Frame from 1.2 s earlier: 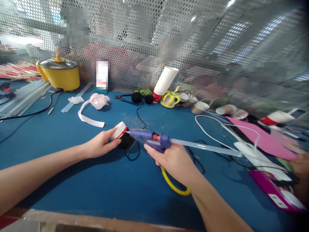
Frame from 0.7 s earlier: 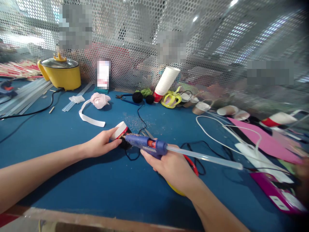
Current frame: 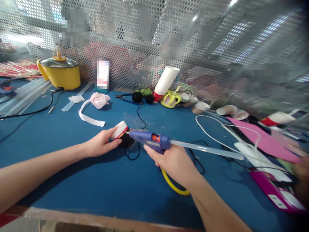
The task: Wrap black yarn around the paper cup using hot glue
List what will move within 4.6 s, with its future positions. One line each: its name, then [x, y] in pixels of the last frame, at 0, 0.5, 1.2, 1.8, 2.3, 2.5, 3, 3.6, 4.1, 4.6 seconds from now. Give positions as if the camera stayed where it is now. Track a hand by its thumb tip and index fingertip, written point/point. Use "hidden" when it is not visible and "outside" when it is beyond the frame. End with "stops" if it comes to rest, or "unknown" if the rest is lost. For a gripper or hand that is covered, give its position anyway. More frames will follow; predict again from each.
paper cup wrapped in black yarn: [124, 135] [124, 135] [125, 136] [121, 126] [120, 123] [119, 125] [118, 121] [120, 125] [128, 141] [130, 146]
blue hot glue gun: [153, 139] [154, 139] [154, 132] [166, 115] [166, 123] stops
black yarn strand: [139, 151] [139, 151] [139, 151] [139, 151] [139, 151] [139, 151] [139, 151] [140, 125] [144, 127] [141, 129]
left hand: [122, 140]/[126, 133] [122, 140]/[126, 135] [122, 140]/[126, 134] [119, 132]/[121, 126] [118, 128]/[120, 121] [117, 129]/[118, 122] [117, 126]/[118, 122] [118, 131]/[120, 124] [125, 146]/[129, 140] [124, 150]/[129, 145]
right hand: [146, 147]/[147, 152] [147, 145]/[149, 152] [147, 139]/[148, 144] [166, 117]/[165, 125] [153, 119]/[153, 121] [124, 220]/[107, 197] [113, 139]/[108, 150] [150, 121]/[146, 123] [153, 114]/[150, 120] [146, 118]/[144, 124]

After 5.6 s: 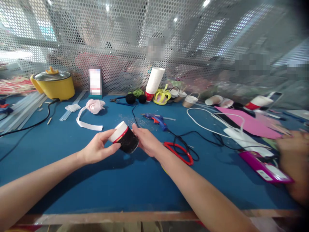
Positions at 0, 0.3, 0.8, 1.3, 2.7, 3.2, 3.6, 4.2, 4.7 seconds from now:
paper cup wrapped in black yarn: [125, 138] [123, 131] [124, 145] [124, 145] [125, 148] [125, 148] [125, 149] [123, 150] [126, 150]
black yarn strand: [135, 121] [134, 118] [135, 122] [135, 122] [134, 121] [134, 121] [134, 121] [134, 122] [120, 133]
left hand: [120, 144]/[123, 139] [119, 141]/[122, 133] [122, 153]/[123, 152] [121, 154]/[119, 154] [123, 156]/[123, 153] [123, 156]/[124, 152] [123, 155]/[127, 151] [121, 145]/[119, 152] [124, 149]/[123, 157]
right hand: [131, 123]/[128, 137] [124, 135]/[123, 126] [125, 132]/[124, 133] [125, 133]/[126, 137] [129, 132]/[128, 132] [129, 132]/[128, 132] [129, 133]/[128, 132] [128, 134]/[126, 133] [111, 123]/[109, 120]

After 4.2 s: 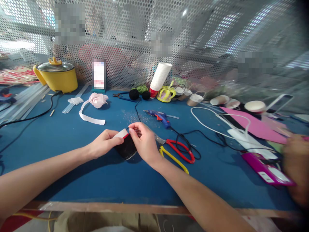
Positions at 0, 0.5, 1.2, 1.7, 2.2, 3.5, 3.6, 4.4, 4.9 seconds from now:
paper cup wrapped in black yarn: [126, 144] [129, 145] [127, 137] [127, 138] [125, 134] [123, 134] stops
blue hot glue gun: [161, 117] [161, 117] [159, 116] [159, 107] [160, 122] [150, 135] stops
black yarn strand: [138, 117] [123, 127] [115, 120] stops
left hand: [124, 139]/[121, 146] [127, 144]/[125, 151] [124, 138]/[120, 146] [124, 140]/[120, 146] [122, 136]/[117, 143] [124, 141]/[120, 141] [124, 141]/[120, 141] [125, 140]/[120, 140] [124, 141]/[122, 139]
right hand: [131, 129]/[129, 128] [115, 117]/[113, 113] [157, 119]/[160, 117] [157, 119]/[157, 118] [150, 132]/[149, 130] [144, 143]/[147, 150] [144, 143]/[146, 148] [144, 142]/[144, 144] [144, 142]/[147, 147]

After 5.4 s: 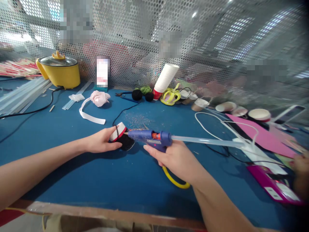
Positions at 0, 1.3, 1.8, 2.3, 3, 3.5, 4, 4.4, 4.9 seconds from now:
right hand: [146, 144]/[145, 145] [146, 143]/[147, 147] [146, 140]/[151, 147] [147, 140]/[150, 145] [147, 141]/[147, 143] [147, 143]/[151, 149] [147, 142]/[149, 147] [147, 142]/[151, 150] [146, 147]/[149, 153]

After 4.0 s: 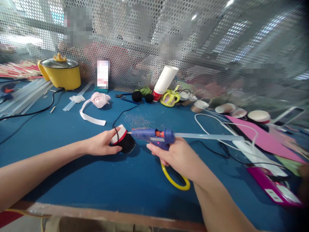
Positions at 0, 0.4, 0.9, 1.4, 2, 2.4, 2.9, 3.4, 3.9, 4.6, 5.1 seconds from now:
paper cup wrapped in black yarn: [124, 139] [124, 139] [123, 139] [124, 139] [124, 139] [125, 141] [124, 140] [126, 144] [128, 146] stops
blue hot glue gun: [157, 137] [157, 136] [154, 141] [162, 122] [157, 119] [157, 120] stops
black yarn strand: [115, 122] [115, 122] [115, 122] [115, 122] [115, 122] [115, 122] [122, 129] [136, 127] [136, 130] [133, 130] [131, 125]
left hand: [122, 148]/[125, 139] [122, 148]/[125, 138] [123, 148]/[124, 139] [122, 147]/[123, 139] [122, 148]/[124, 138] [123, 151]/[124, 145] [123, 150]/[123, 143] [125, 152]/[124, 149] [125, 155]/[123, 152] [125, 156]/[125, 154] [126, 157]/[127, 155]
right hand: [147, 143]/[150, 148] [147, 143]/[151, 151] [146, 149]/[149, 155] [157, 128]/[159, 132] [154, 118]/[158, 126] [132, 115]/[135, 120] [116, 120]/[118, 124] [140, 120]/[142, 125] [138, 123]/[140, 128] [133, 127]/[136, 133] [130, 129]/[133, 136]

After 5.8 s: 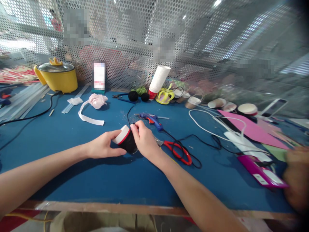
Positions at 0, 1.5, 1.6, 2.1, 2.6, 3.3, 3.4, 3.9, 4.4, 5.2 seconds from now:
blue hot glue gun: [152, 119] [152, 119] [152, 119] [152, 119] [152, 119] [152, 119] [150, 115] [156, 110] [151, 131] [149, 137]
black yarn strand: [129, 121] [128, 122] [128, 122] [127, 122] [126, 126] [103, 116] stops
left hand: [126, 151]/[127, 141] [125, 143]/[126, 140] [125, 143]/[126, 139] [123, 140]/[124, 140] [126, 143]/[127, 145] [127, 142]/[127, 145] [126, 141]/[126, 143] [124, 137]/[123, 140] [123, 135]/[120, 139] [122, 135]/[118, 139]
right hand: [132, 124]/[134, 130] [130, 127]/[131, 132] [129, 127]/[130, 132] [127, 128]/[128, 132] [120, 113]/[122, 114] [140, 105]/[142, 111] [150, 114]/[153, 118] [153, 120]/[154, 116] [146, 139]/[146, 141] [147, 141]/[144, 140]

